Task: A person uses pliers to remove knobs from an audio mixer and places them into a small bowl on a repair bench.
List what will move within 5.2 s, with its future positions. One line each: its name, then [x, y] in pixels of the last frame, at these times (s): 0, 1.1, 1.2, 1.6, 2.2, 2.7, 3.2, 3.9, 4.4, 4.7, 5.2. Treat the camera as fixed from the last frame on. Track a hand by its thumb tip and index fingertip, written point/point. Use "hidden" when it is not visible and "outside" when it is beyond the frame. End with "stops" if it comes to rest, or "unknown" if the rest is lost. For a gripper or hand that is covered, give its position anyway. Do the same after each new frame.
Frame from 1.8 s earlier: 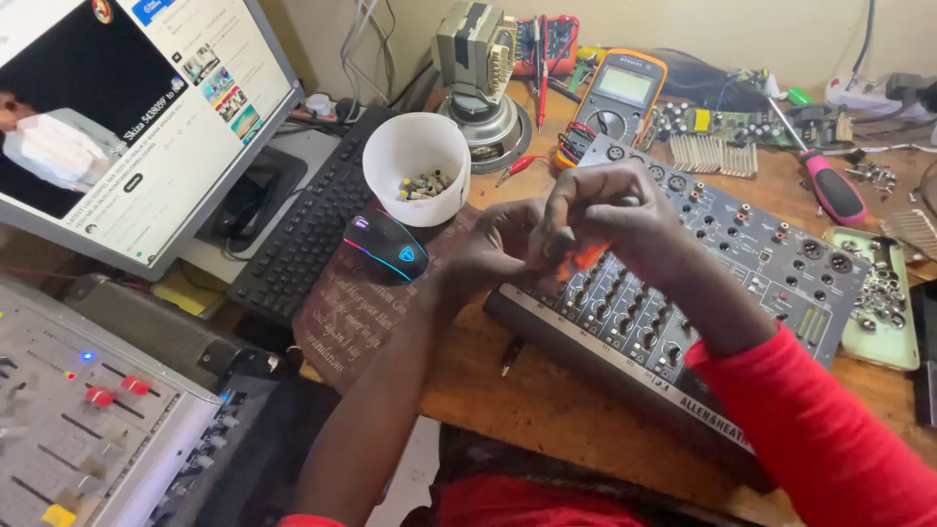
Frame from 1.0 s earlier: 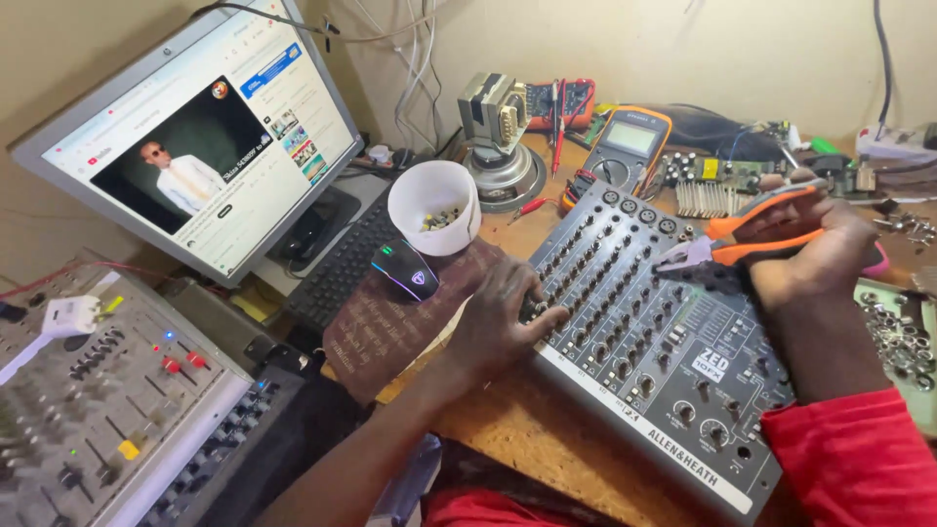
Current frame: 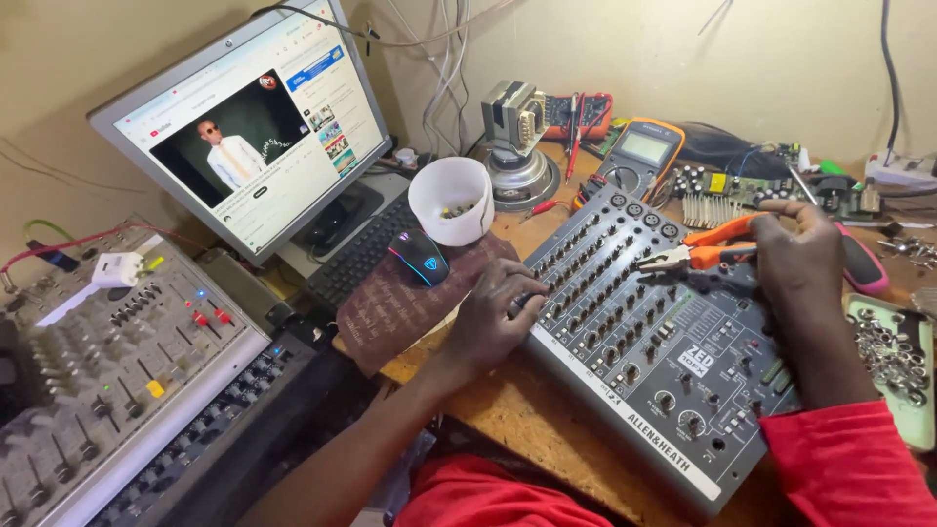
orange-handled pliers: [701, 250] [664, 282] [663, 288] [687, 321] [687, 321] [687, 321] [687, 321] [635, 334] [631, 349] stops
grey Allen & Heath audio mixer: [654, 331] [626, 339] stops
left hand: [539, 300]/[543, 292] [514, 281]/[500, 280] [510, 279]/[497, 283] [515, 281]/[498, 282] [507, 284]/[508, 278] [520, 282]/[497, 281] [513, 286]/[504, 274] [517, 280]/[501, 277] [509, 284]/[499, 279] [507, 285]/[503, 277] [533, 245]/[531, 242]
right hand: [757, 232]/[755, 210] [733, 272]/[723, 268] [731, 303]/[732, 287] [701, 264]/[695, 274] [703, 267]/[695, 268] [702, 269]/[695, 268] [703, 268]/[696, 268] [603, 349]/[592, 331] [626, 233]/[617, 221] [585, 248]/[581, 231] [576, 214]/[556, 240]

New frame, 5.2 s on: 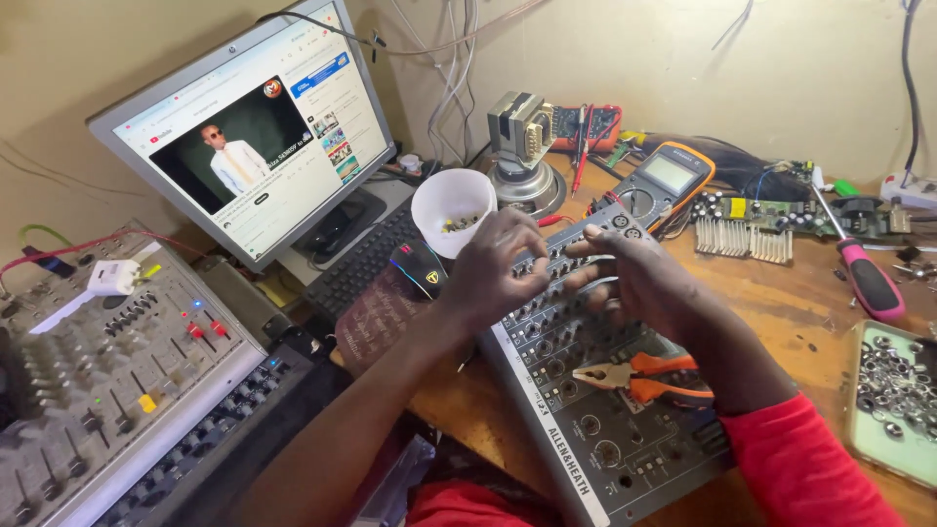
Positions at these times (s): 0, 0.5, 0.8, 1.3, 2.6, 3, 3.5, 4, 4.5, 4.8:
left hand: [540, 261]/[538, 257] [514, 296]/[515, 285] [526, 290]/[521, 284] [535, 285]/[522, 280] [538, 292]/[510, 289] [539, 289]/[518, 288] [538, 295]/[519, 289] [537, 291]/[523, 282] [532, 291]/[522, 286] [534, 291]/[515, 286]
right hand: [586, 231]/[565, 254] [558, 281]/[559, 277] [549, 284]/[558, 278] [547, 289]/[555, 284] [662, 216]/[663, 232] [655, 243]/[654, 247] [650, 247]/[651, 252] [648, 248]/[647, 250] [645, 245]/[648, 250] [652, 241]/[656, 250]

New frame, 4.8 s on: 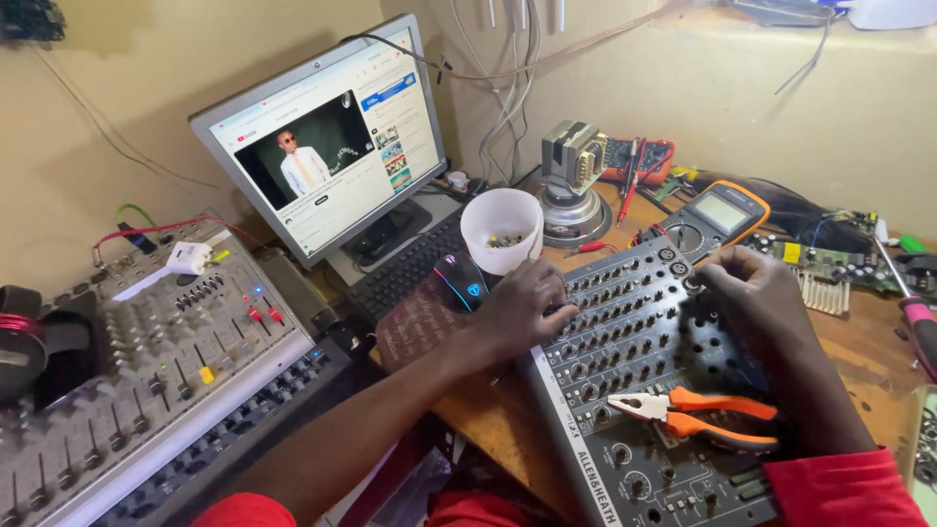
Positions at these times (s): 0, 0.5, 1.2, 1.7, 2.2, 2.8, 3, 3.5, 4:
left hand: [574, 312]/[555, 306] [569, 314]/[556, 306] [621, 288]/[615, 278] [603, 323]/[603, 301] [592, 303]/[594, 294] [595, 303]/[589, 296] stops
right hand: [698, 275]/[702, 283] [687, 271]/[697, 279] [685, 262]/[665, 268] [709, 265]/[697, 268] stops

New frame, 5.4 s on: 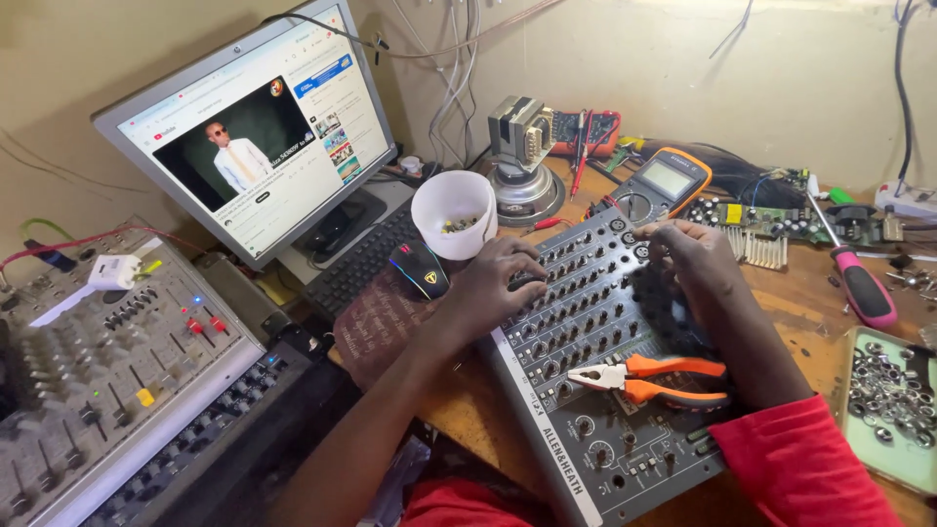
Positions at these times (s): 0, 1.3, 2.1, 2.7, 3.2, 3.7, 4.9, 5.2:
left hand: [547, 286]/[542, 275] [547, 289]/[536, 278] [628, 236]/[623, 226] [563, 279]/[546, 275] [570, 281]/[551, 266] [561, 282]/[555, 266] [570, 276]/[555, 268] [563, 264]/[549, 268]
right hand: [651, 237]/[639, 238] [640, 237]/[629, 241] [636, 209]/[605, 252] [663, 219]/[649, 235] [666, 218]/[647, 235] stops

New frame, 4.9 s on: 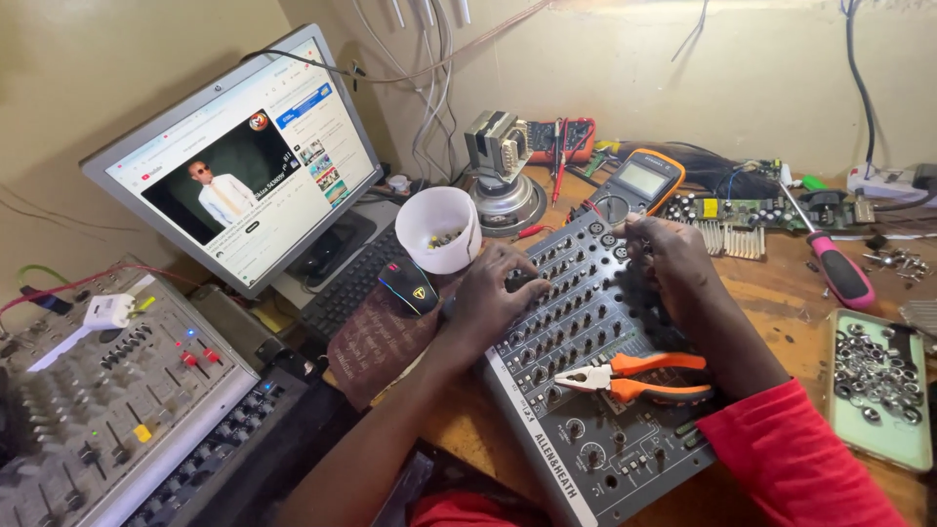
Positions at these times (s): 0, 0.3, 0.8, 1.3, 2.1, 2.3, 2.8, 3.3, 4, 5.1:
left hand: [549, 281]/[535, 275] [542, 271]/[529, 275] [558, 258]/[551, 239] [543, 281]/[534, 279] [553, 277]/[544, 276] [559, 280]/[550, 266] [552, 277]/[545, 274] [558, 275]/[542, 273] [552, 274]/[540, 273] [554, 272]/[534, 267]
right hand: [627, 218]/[610, 235] [627, 216]/[614, 232] [627, 215]/[607, 224] [645, 209]/[629, 225] [639, 212]/[622, 225] [640, 212]/[621, 227] [637, 215]/[620, 228] [636, 215]/[618, 228] [632, 217]/[617, 231] [625, 221]/[611, 237]

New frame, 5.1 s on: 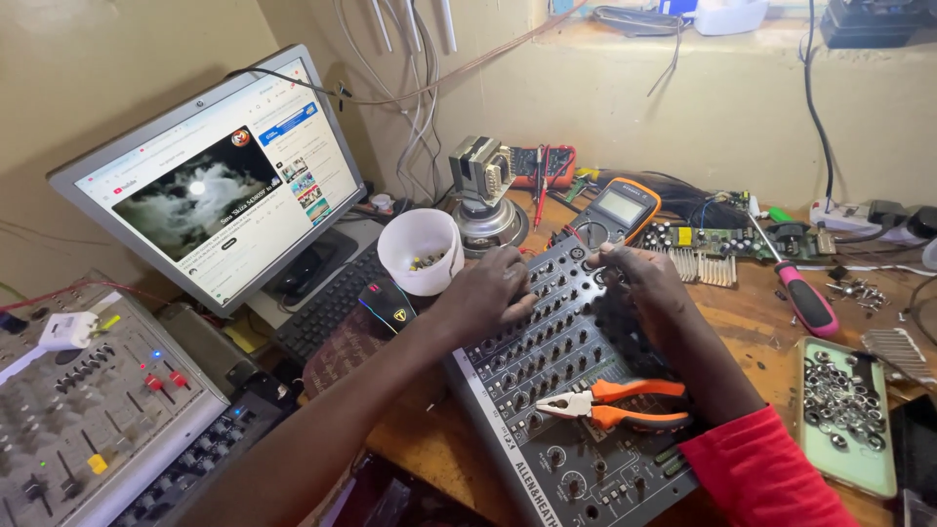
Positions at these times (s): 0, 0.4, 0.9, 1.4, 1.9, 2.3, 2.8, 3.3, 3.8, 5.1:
left hand: [536, 295]/[516, 289] [574, 265]/[572, 249] [547, 294]/[539, 288] [544, 292]/[530, 289] [552, 291]/[529, 291] [541, 293]/[525, 294] [539, 292]/[529, 294] [538, 295]/[534, 291] [540, 301]/[536, 298] [549, 293]/[543, 286]
right hand: [605, 247]/[592, 262] [591, 234]/[562, 274] [624, 237]/[608, 249] [614, 239]/[599, 254] [617, 239]/[599, 249] [615, 238]/[598, 252] [614, 239]/[598, 255] [613, 240]/[594, 257] [611, 243]/[593, 257] [648, 234]/[627, 244]

